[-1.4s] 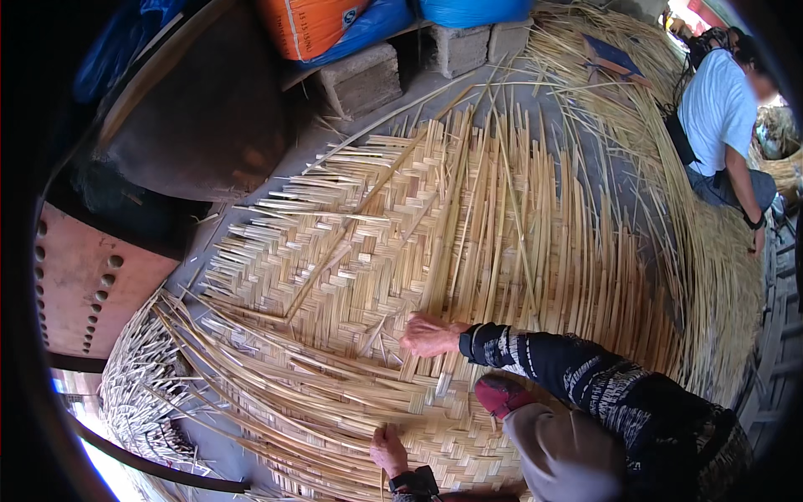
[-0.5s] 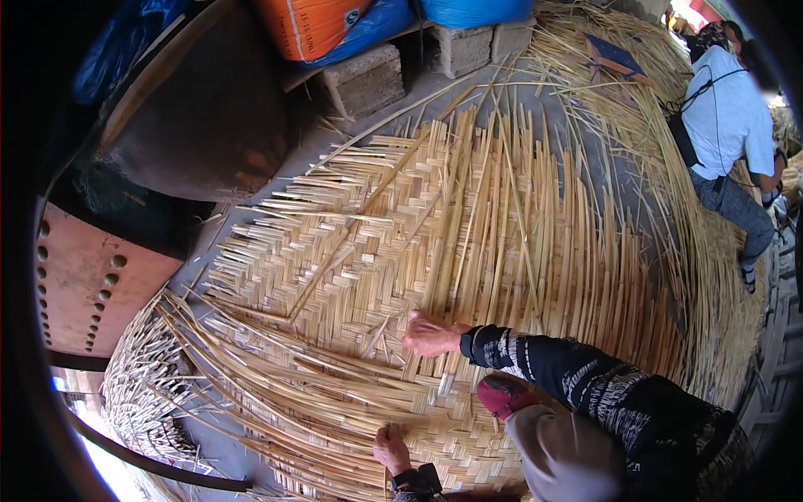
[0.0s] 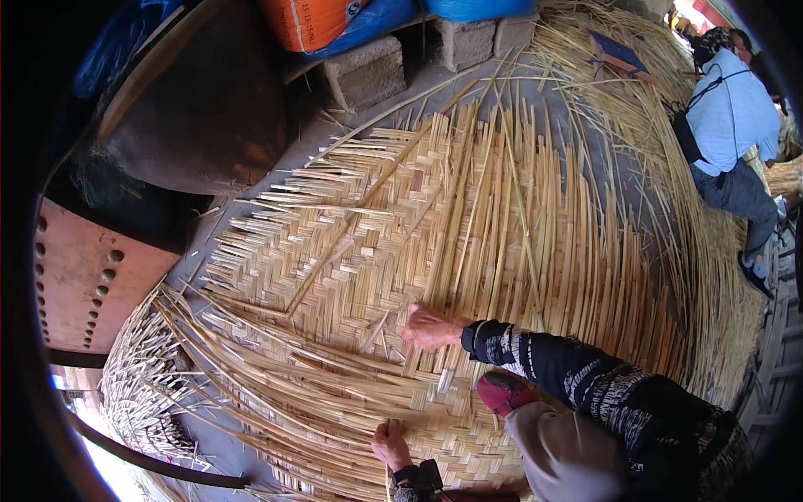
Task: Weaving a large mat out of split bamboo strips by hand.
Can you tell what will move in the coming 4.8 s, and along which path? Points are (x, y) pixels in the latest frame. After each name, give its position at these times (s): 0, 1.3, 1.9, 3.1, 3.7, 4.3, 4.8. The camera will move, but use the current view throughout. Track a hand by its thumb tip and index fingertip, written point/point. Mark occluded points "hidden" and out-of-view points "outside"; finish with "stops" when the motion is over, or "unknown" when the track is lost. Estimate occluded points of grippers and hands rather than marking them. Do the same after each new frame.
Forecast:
long pale bamboo strip: (388, 482) (385, 489) (385, 493) (385, 498) outside outside outside
left hand: (394, 422)/(395, 427) (400, 416)/(398, 419) (403, 420)/(401, 422) (402, 413)/(398, 415) (396, 471)/(378, 468) outside outside
right hand: (423, 340)/(423, 341) (423, 335)/(428, 330) (432, 333)/(434, 334) (403, 400)/(398, 397) (404, 408)/(403, 405) (411, 427)/(409, 428) (407, 427)/(408, 427)

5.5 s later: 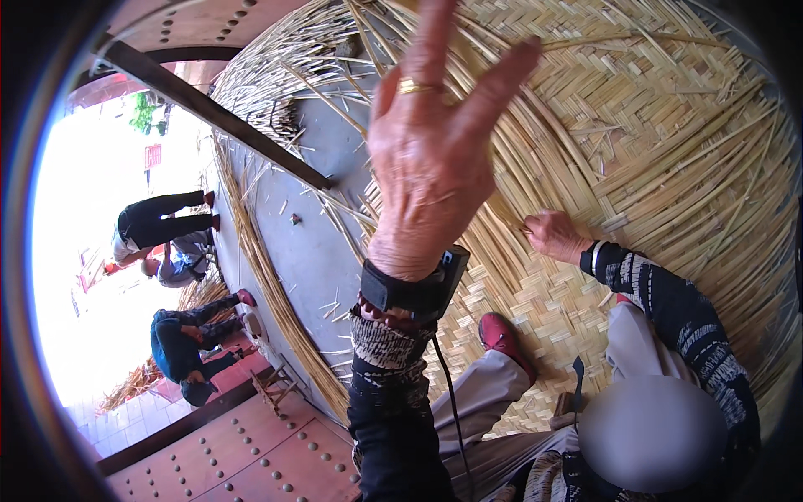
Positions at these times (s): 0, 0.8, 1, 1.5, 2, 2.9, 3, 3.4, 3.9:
long pale bamboo strip: (467, 69) (505, 139) (506, 139) (511, 141) (514, 141) (520, 137) (520, 136) (479, 140) hidden
bunch of split bamboo strips: (456, 160) (456, 160) (456, 160) (453, 160) (456, 158) (448, 151) (448, 150) (446, 147) (450, 142)
left hand: (504, 89)/(570, 26) (446, 222)/(447, 212) (463, 214)/(456, 204) (491, 195)/(486, 198) (501, 197)/(499, 199) (503, 197)/(505, 195) (502, 197)/(506, 194) (498, 204)/(504, 197) (447, 208)/(472, 186)
right hand: (531, 235)/(532, 230) (536, 221)/(543, 222) (535, 221)/(543, 221) (535, 221)/(545, 221) (536, 221)/(550, 222) (538, 220)/(556, 223) (537, 218)/(553, 219) (538, 218)/(537, 219) (541, 220)/(541, 224)

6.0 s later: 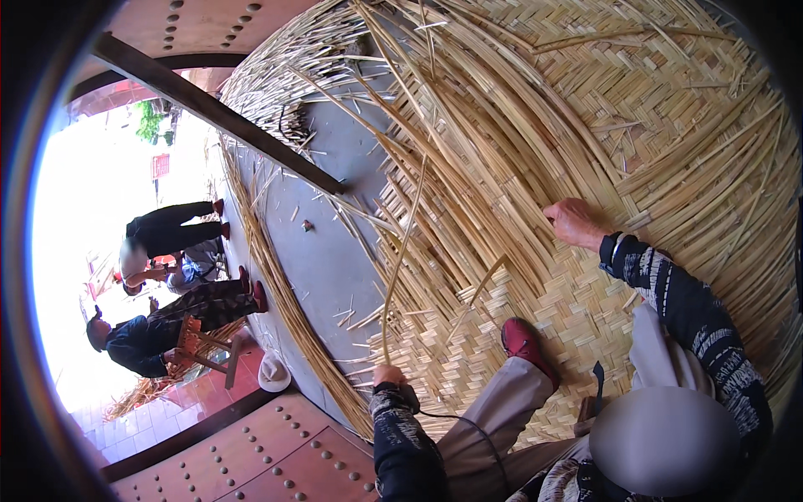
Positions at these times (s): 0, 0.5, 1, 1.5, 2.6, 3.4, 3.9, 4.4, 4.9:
long pale bamboo strip: (385, 333) (376, 301) (363, 280) (402, 310) stops
left hand: (403, 376)/(391, 373) (418, 231)/(398, 210) (362, 296)/(363, 298) (356, 343)/(353, 339) (505, 266)/(499, 264) (483, 258)/(470, 246) (255, 333)/(255, 321) (258, 432)/(253, 412) (310, 497)/(298, 482)
right hand: (563, 220)/(562, 224) (563, 222)/(560, 224) (565, 223)/(564, 225) (574, 223)/(568, 218) (573, 265)/(570, 224) (595, 248)/(604, 232) unknown

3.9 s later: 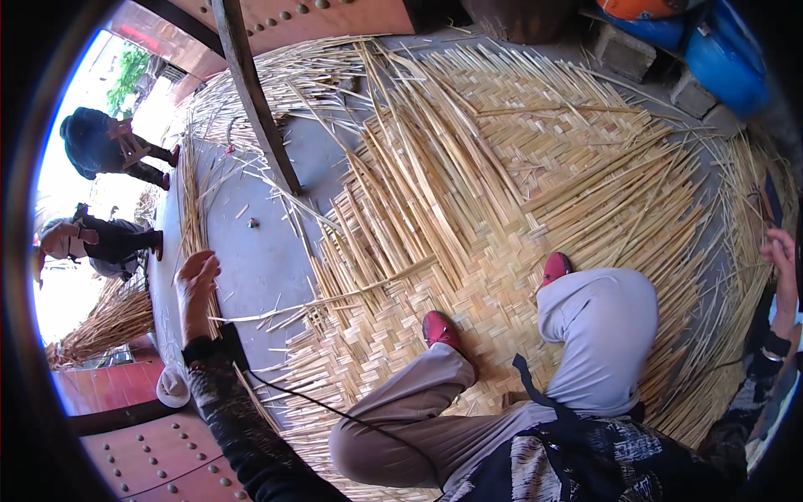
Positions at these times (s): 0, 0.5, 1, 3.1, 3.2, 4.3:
left hand: (210, 259)/(210, 253) (196, 329)/(197, 308) (251, 386)/(248, 350) (539, 390)/(544, 385) (538, 390)/(544, 385) (475, 491)/(480, 479)

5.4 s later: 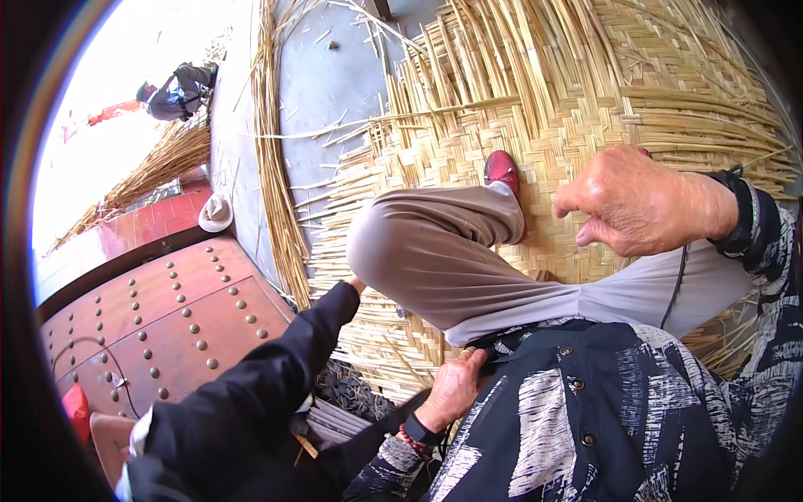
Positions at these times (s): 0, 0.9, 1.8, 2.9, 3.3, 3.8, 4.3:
left hand: (494, 376)/(486, 356) (493, 362)/(493, 349) (499, 357)/(492, 350) (496, 360)/(498, 341) (482, 361)/(486, 342) (483, 350)/(486, 329) (483, 349)/(486, 326)
right hand: (586, 234)/(586, 220) (583, 251)/(587, 223) (584, 252)/(588, 229) (586, 240)/(580, 230) (563, 171)/(564, 154) (576, 150)/(576, 137) (546, 122)/(546, 118)

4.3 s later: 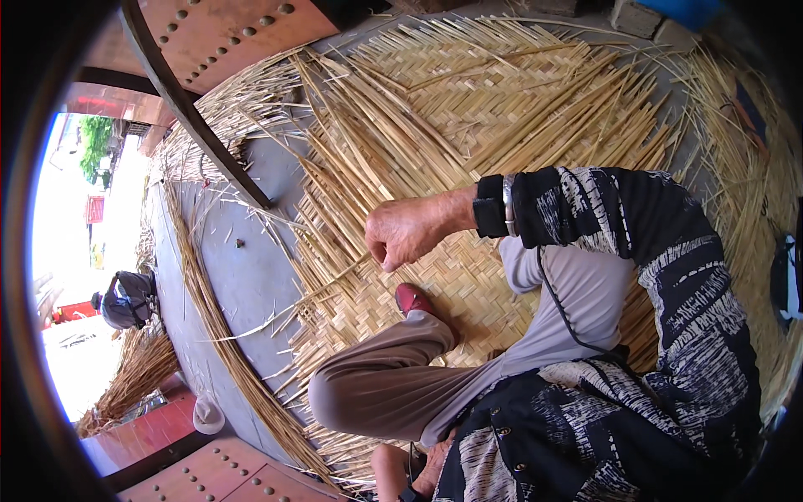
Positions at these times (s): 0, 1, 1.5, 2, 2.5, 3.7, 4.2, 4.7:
left hand: (464, 439)/(459, 421) (405, 425)/(402, 424) (476, 325)/(463, 295) (496, 245)/(470, 221) (444, 270)/(429, 241) (251, 364)/(244, 352) (380, 376)/(377, 373) (439, 354)/(434, 349)
right hand: (389, 272)/(390, 266) (398, 240)/(397, 240) (355, 212)/(361, 217) (332, 169)/(340, 185) (321, 166)/(324, 185) unknown

